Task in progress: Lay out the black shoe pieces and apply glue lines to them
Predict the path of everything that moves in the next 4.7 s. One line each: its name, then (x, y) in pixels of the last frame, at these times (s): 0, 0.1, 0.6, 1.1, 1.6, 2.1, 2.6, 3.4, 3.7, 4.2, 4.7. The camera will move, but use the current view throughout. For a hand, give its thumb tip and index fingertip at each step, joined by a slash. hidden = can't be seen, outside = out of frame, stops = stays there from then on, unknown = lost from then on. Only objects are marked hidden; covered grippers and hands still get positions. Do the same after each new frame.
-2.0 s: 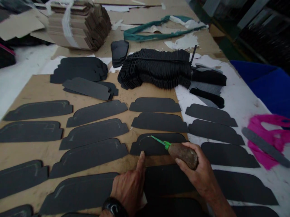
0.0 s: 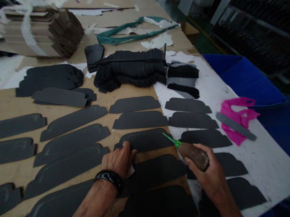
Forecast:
glue bottle with green nozzle: (192, 155) (193, 157) (196, 160) (197, 158) (194, 179) (205, 178) (186, 157) (145, 128) (145, 129) (144, 125) (147, 124)
white wiping cloth: (131, 171) (132, 170) (131, 171) (132, 171) (147, 155) (128, 187) (129, 192) (123, 167) (123, 167) (124, 167) (113, 161)
left hand: (133, 149)/(128, 152) (133, 149)/(128, 152) (134, 149)/(128, 152) (132, 151)/(130, 153) (150, 116)/(145, 125) (136, 150)/(140, 140) (125, 165)/(133, 147) (114, 156)/(122, 131) (114, 156)/(122, 131) (115, 155)/(122, 131) (111, 137)/(116, 134)
right hand: (189, 157)/(194, 146) (189, 159)/(195, 148) (192, 163)/(198, 151) (203, 157)/(196, 148) (202, 184)/(189, 161) (224, 185)/(195, 159) (190, 160)/(182, 144) (142, 132)/(145, 121) (143, 133)/(145, 122) (142, 129)/(146, 119) (144, 127)/(149, 118)

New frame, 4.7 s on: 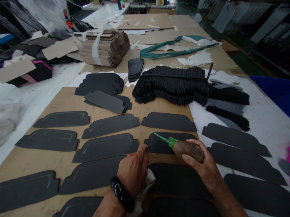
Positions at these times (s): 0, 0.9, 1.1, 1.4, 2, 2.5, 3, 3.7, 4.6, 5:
glue bottle with green nozzle: (187, 150) (183, 152) (183, 151) (184, 151) (199, 156) (217, 162) (232, 169) (238, 175) (238, 167) (241, 171)
white wiping cloth: (146, 186) (155, 186) (156, 185) (156, 186) (156, 185) (157, 182) (157, 180) (165, 171) (165, 171) (160, 170)
left hand: (145, 153)/(148, 150) (149, 164)/(156, 151) (150, 163)/(155, 148) (151, 163)/(156, 146) (151, 162)/(155, 146) (151, 159)/(155, 145) (150, 159)/(155, 146) (164, 151)/(161, 154) (163, 152)/(160, 153) (158, 151)/(159, 152)
right hand: (184, 154)/(187, 143) (180, 156)/(184, 143) (180, 155)/(183, 143) (181, 153)/(185, 142) (196, 159)/(200, 148) (212, 162)/(217, 152) (226, 169)/(232, 160) (233, 176)/(239, 166) (238, 166)/(237, 158) (248, 168)/(241, 160)

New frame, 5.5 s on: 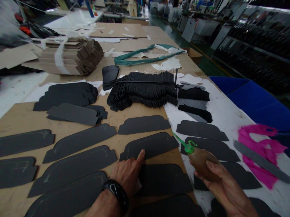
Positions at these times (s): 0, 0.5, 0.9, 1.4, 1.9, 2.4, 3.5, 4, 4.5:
glue bottle with green nozzle: (204, 163) (210, 183) (196, 143) (149, 130) (148, 128) (149, 127) (174, 127) (182, 128) (184, 131)
white wiping cloth: (137, 186) (152, 146) (128, 189) (124, 170) (124, 168) (125, 168) (125, 164) (125, 164) hidden
left hand: (130, 171)/(143, 150) (156, 117)/(156, 120) (141, 155)/(146, 144) (119, 151)/(126, 132) (121, 149)/(126, 133) (121, 148)/(126, 132) (122, 143)/(127, 132) (122, 142)/(127, 132) unknown
right hand: (207, 162)/(204, 152) (220, 188)/(204, 164) (196, 143)/(195, 135) (147, 134)/(150, 123) (146, 131)/(148, 122) (147, 129)/(150, 120) (171, 129)/(175, 121) (178, 129)/(183, 122) (180, 132)/(185, 125)

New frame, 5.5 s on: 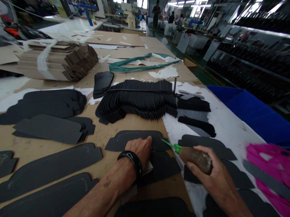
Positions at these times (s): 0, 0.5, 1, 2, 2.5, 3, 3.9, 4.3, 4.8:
glue bottle with green nozzle: (194, 159) (196, 157) (208, 164) (239, 203) hidden hidden hidden hidden hidden
white wiping cloth: (148, 168) (148, 168) (148, 166) (120, 140) hidden hidden hidden hidden hidden
left hand: (148, 147)/(150, 141) (148, 149)/(150, 140) (149, 148)/(150, 141) (140, 125)/(140, 132) unknown
right hand: (191, 161)/(194, 149) (195, 156)/(194, 149) (211, 162)/(203, 153) (257, 203)/(231, 178) unknown

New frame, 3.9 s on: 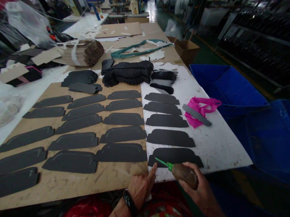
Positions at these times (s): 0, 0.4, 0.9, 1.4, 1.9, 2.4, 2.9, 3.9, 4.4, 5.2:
glue bottle with green nozzle: (184, 174) (183, 174) (182, 168) (184, 167) (195, 169) (209, 174) (213, 174) (230, 182) (233, 178) (237, 186)
white wiping cloth: (149, 197) (149, 197) (149, 196) (157, 196) (158, 195) (159, 194) (178, 191) (182, 183) (183, 183) (186, 169)
left hand: (151, 177)/(156, 164) (151, 177)/(156, 164) (151, 176)/(155, 163) (157, 176)/(160, 161) (157, 174)/(160, 160) (158, 174)/(160, 160) (171, 173)/(178, 158) (179, 166)/(179, 158) (179, 167)/(179, 158) (186, 140)/(183, 139)
right hand: (183, 180)/(184, 166) (183, 179)/(183, 166) (183, 173)/(183, 161) (185, 173)/(185, 160) (194, 173)/(196, 162) (207, 177)/(211, 168) (210, 177)/(214, 168) (227, 185)/(229, 174) (232, 179)/(231, 171) (241, 189)/(232, 175)

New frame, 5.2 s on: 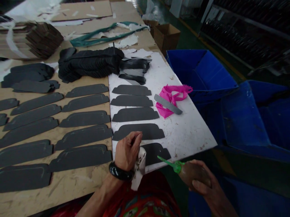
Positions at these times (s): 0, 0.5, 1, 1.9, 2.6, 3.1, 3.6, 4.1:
glue bottle with green nozzle: (193, 175) (180, 163) (140, 144) (139, 140) (154, 140) (168, 143) (173, 145) (175, 148)
white wiping cloth: (139, 169) (97, 164) (112, 169) (112, 168) (115, 166) (116, 163) (121, 155) (123, 152)
left hand: (143, 136)/(144, 135) (107, 125)/(114, 125) (105, 163)/(118, 138) (107, 156)/(118, 138) (108, 158)/(119, 139) (114, 148)/(120, 138) (123, 140)/(121, 143) (125, 138)/(122, 141)
right hand: (194, 178)/(192, 163) (176, 165)/(179, 152) (138, 149)/(142, 137) (137, 142)/(141, 133) (150, 143)/(156, 134) (164, 145)/(171, 138) (169, 146)/(176, 140) (170, 149)/(178, 142)

